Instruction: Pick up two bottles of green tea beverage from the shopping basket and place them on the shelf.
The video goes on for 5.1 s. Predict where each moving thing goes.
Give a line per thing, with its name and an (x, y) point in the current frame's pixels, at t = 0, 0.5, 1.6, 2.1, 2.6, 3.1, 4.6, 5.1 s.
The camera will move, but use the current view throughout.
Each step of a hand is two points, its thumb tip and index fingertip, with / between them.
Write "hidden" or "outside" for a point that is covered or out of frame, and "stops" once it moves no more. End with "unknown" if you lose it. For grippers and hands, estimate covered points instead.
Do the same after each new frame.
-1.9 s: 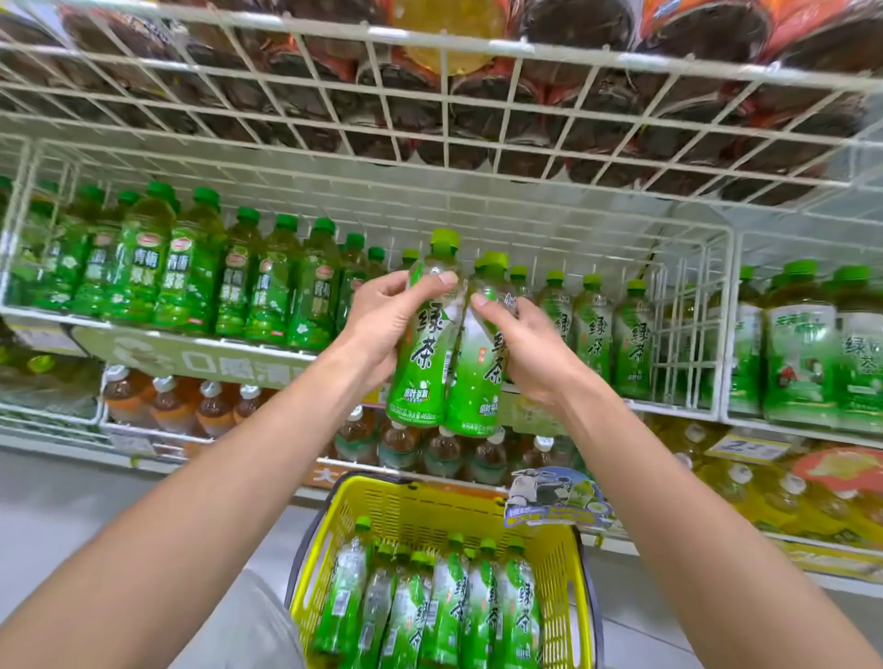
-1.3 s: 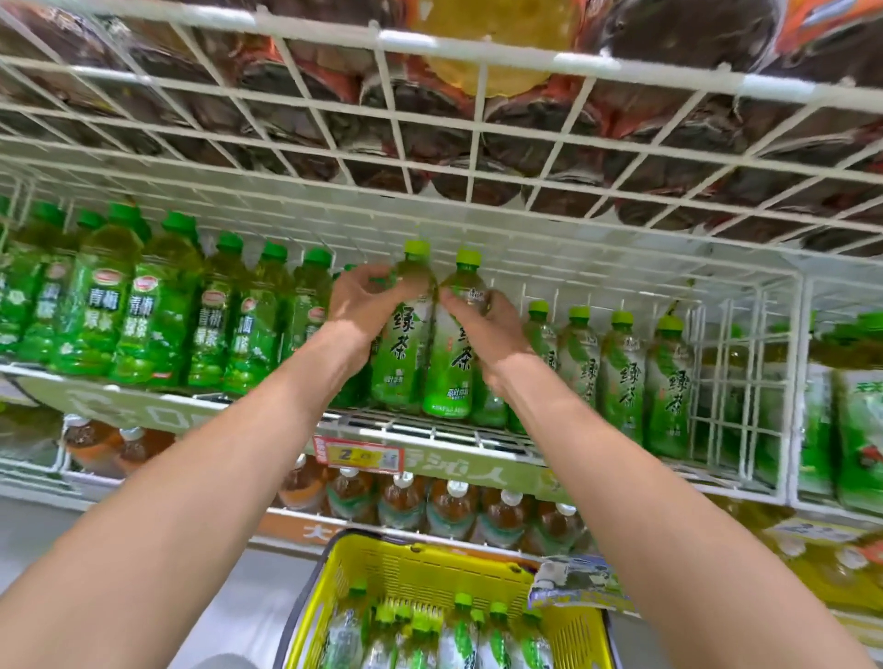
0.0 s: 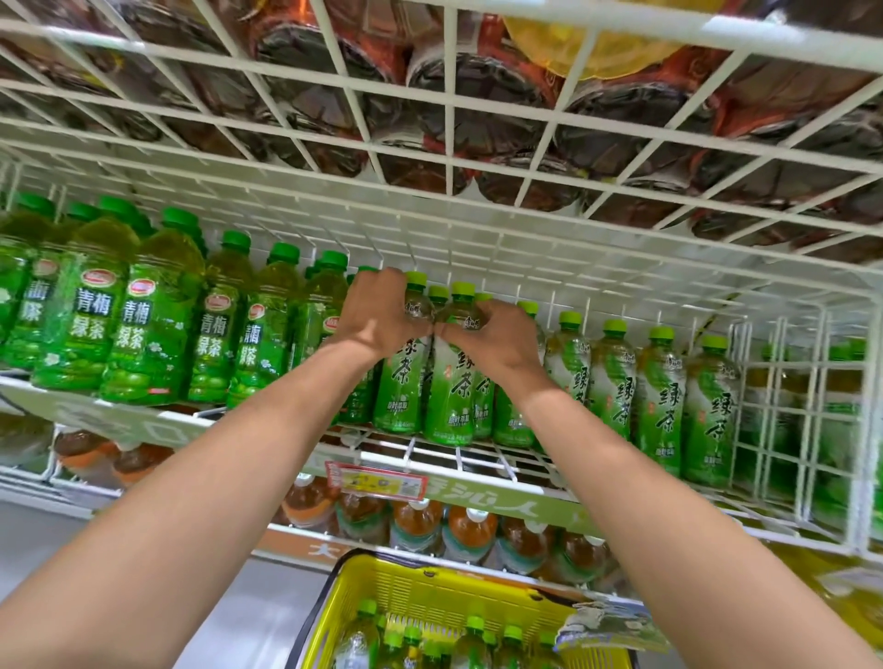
green tea bottle with lime cap: (406, 359) (403, 359) (402, 332) stops
green tea bottle with lime cap: (455, 368) (453, 368) (451, 335) stops
green tea bottle with lime cap: (357, 646) (357, 646) (357, 646) (357, 646) (357, 646) (357, 646) outside outside
green tea bottle with lime cap: (470, 648) (470, 648) (470, 648) (470, 648) (470, 648) (470, 648) outside outside
left hand: (430, 327)/(403, 313) (426, 327)/(401, 311) (504, 454)/(470, 390) (402, 558)/(364, 472) outside/(340, 630) outside/(372, 645) outside outside/(373, 649)
right hand: (436, 323)/(472, 308) (436, 322)/(463, 335) (524, 459)/(544, 383) (432, 571)/(456, 470) outside/(424, 602) outside/(497, 663) outside outside

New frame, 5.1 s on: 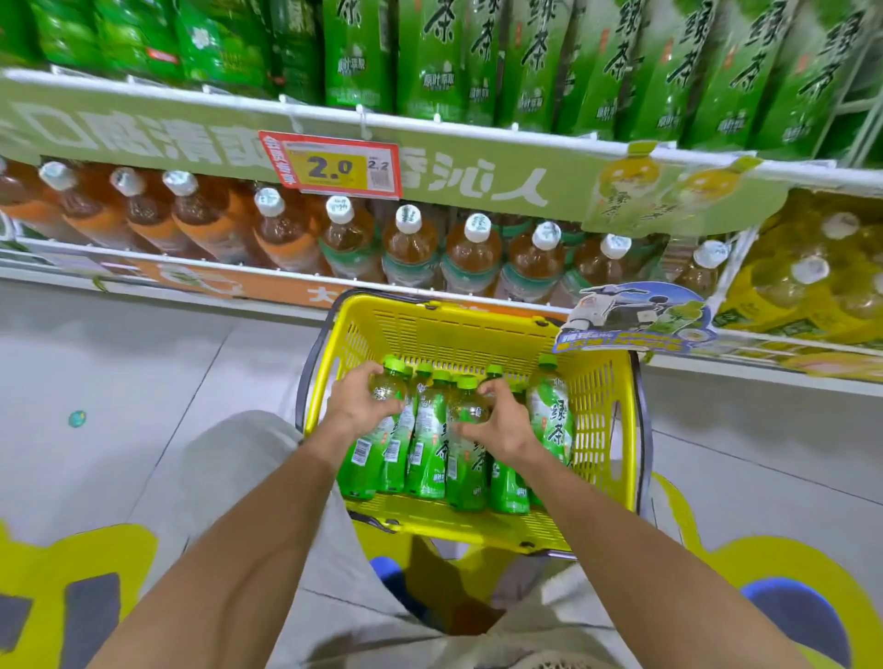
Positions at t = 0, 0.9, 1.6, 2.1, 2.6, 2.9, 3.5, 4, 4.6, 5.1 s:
green tea bottle with lime cap: (373, 432) (416, 391) outside outside outside outside (511, 6) stops
green tea bottle with lime cap: (468, 447) (488, 390) outside outside outside outside (592, 14) (595, 11) (595, 22) (595, 22)
left hand: (406, 405)/(385, 372) (442, 327)/(417, 307) unknown
right hand: (458, 431)/(481, 395) (451, 353)/(507, 282) outside outside outside outside outside outside outside outside

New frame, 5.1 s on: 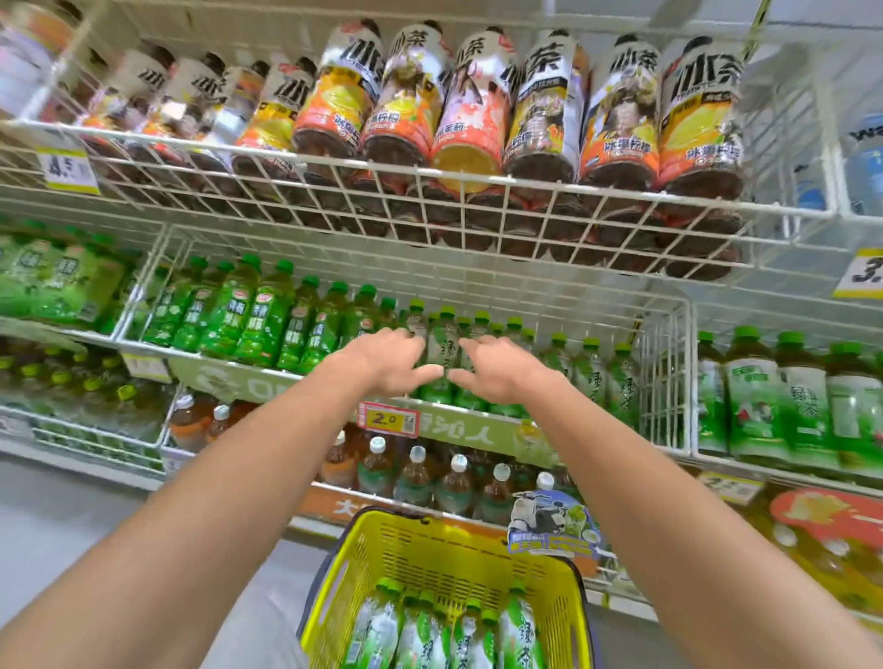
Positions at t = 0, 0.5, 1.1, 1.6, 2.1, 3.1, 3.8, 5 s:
green tea bottle with lime cap: (381, 635) (381, 635) (381, 635) (381, 635) (370, 666) (396, 503) (491, 357) (527, 343)
green tea bottle with lime cap: (421, 639) (421, 639) (421, 639) (421, 639) (406, 667) (439, 498) (538, 354) (569, 345)
left hand: (441, 366)/(414, 348) (390, 456)/(362, 440) (398, 598)/(377, 588) (403, 608)/(372, 617) (396, 624)/(375, 603) (414, 467)/(395, 435) (508, 316)/(492, 317) (551, 311)/(531, 297)
right hand: (449, 371)/(465, 338) (399, 477)/(417, 453) (419, 610)/(439, 601) (410, 611)/(434, 621) (401, 627)/(428, 615) (423, 463)/(457, 434) (521, 312)/(557, 302) (560, 332)/(585, 305)

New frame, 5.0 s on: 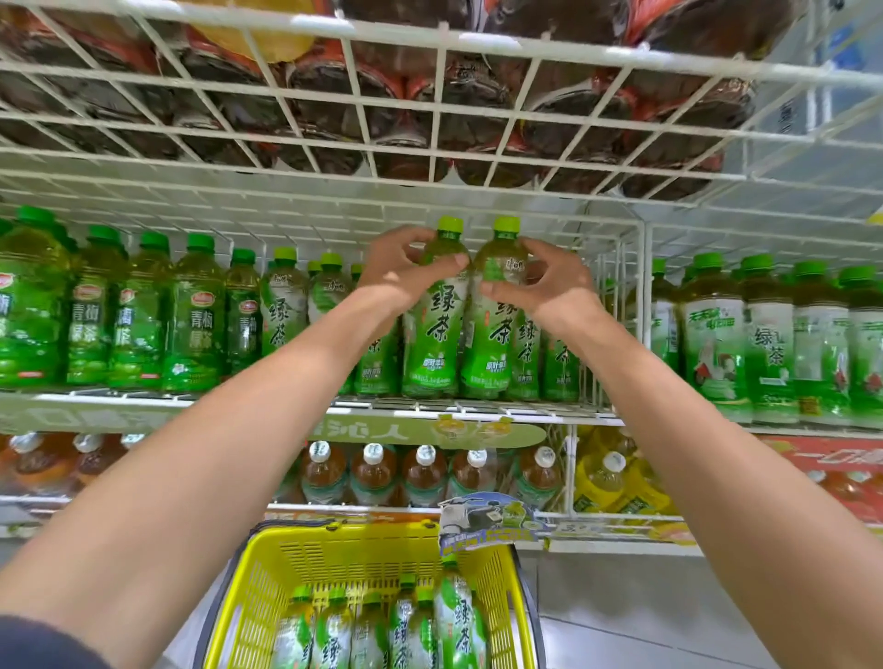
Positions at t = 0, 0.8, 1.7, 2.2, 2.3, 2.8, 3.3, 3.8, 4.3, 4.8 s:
green tea bottle with lime cap: (437, 313) (467, 313) (467, 333) (428, 363) stops
green tea bottle with lime cap: (495, 312) (508, 325) (510, 333) (479, 363) stops
green tea bottle with lime cap: (294, 637) (294, 637) (294, 637) (294, 637) (294, 637) (294, 637) (294, 637) (294, 637) outside outside
green tea bottle with lime cap: (333, 637) (333, 637) (333, 637) (333, 637) (333, 637) (333, 637) (333, 637) (333, 637) outside outside
left hand: (468, 259)/(441, 237) (486, 280)/(468, 236) (480, 295)/(461, 266) (446, 330)/(407, 338) (428, 341)/(389, 328) (227, 446)/(190, 423) (323, 607)/(301, 585) (326, 593)/(306, 591) (312, 605)/(308, 595) outside
right hand: (483, 287)/(515, 242) (489, 311)/(505, 284) (489, 313)/(513, 300) (472, 325)/(488, 309) (453, 333)/(477, 318) (242, 452)/(272, 385) (330, 615)/(353, 566) (337, 615)/(356, 586) (320, 620)/(340, 599) outside/(330, 652)

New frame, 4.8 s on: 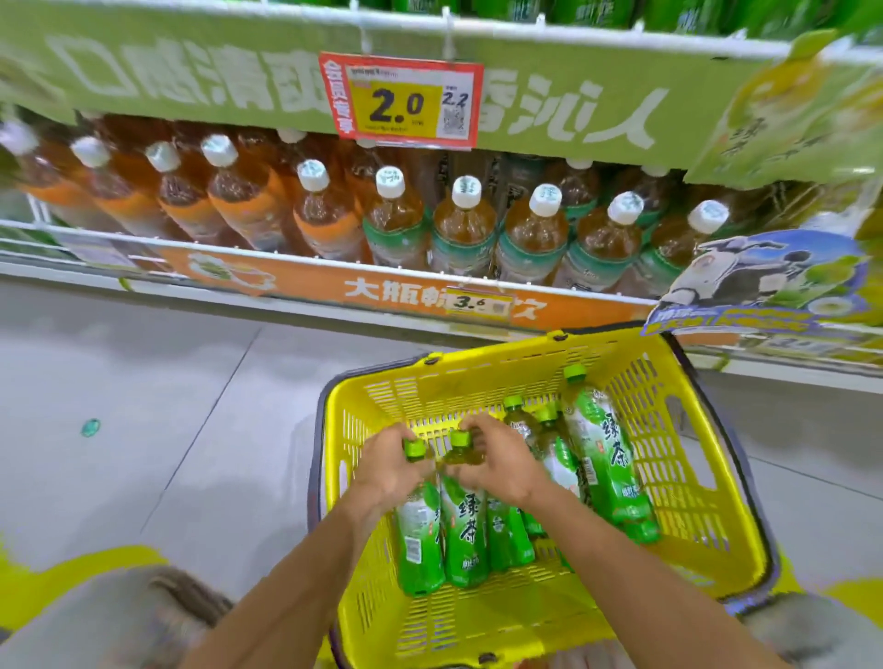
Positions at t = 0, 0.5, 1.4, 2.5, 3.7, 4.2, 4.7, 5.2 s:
green tea bottle with lime cap: (418, 521) (424, 574) (368, 354) outside outside outside stops
green tea bottle with lime cap: (464, 513) (471, 556) (466, 359) outside outside outside stops
left hand: (435, 462)/(419, 443) (449, 535)/(394, 492) (389, 287)/(345, 220) outside outside outside outside (416, 269)/(331, 247)
right hand: (447, 473)/(461, 434) (443, 544)/(449, 473) (436, 310)/(456, 219) outside outside outside outside (434, 298)/(450, 192)

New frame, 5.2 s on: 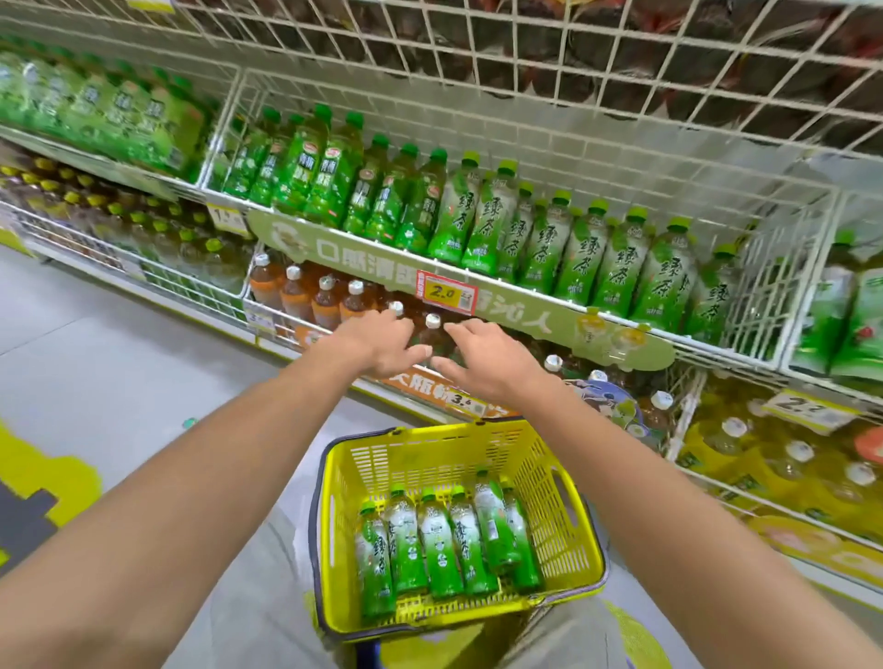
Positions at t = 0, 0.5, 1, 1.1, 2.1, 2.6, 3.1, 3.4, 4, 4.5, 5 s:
green tea bottle with lime cap: (406, 543) (406, 543) (406, 543) (406, 543) (402, 566) (399, 546) (416, 403) (444, 327) (520, 232) (557, 200) (535, 220)
green tea bottle with lime cap: (439, 548) (439, 548) (439, 548) (439, 548) (435, 558) (437, 544) (456, 394) (494, 326) (571, 243) (598, 221) (575, 232)
left hand: (429, 349)/(401, 337) (389, 468)/(368, 467) (399, 490)/(381, 499) (396, 491)/(381, 501) (411, 544)/(392, 523) (417, 533)/(390, 504) (419, 388)/(412, 370) (462, 303)/(443, 283) (556, 166)/(528, 175) (583, 156)/(579, 149) (558, 179)/(568, 153)
right hand: (432, 358)/(449, 329) (406, 471)/(424, 458) (404, 494)/(420, 490) (406, 497)/(419, 492) (415, 537)/(425, 511) (420, 534)/(434, 496) (426, 362)/(444, 345) (471, 278)/(494, 259) (576, 157)/(589, 166) (599, 157)/(620, 164) (578, 178)/(603, 184)

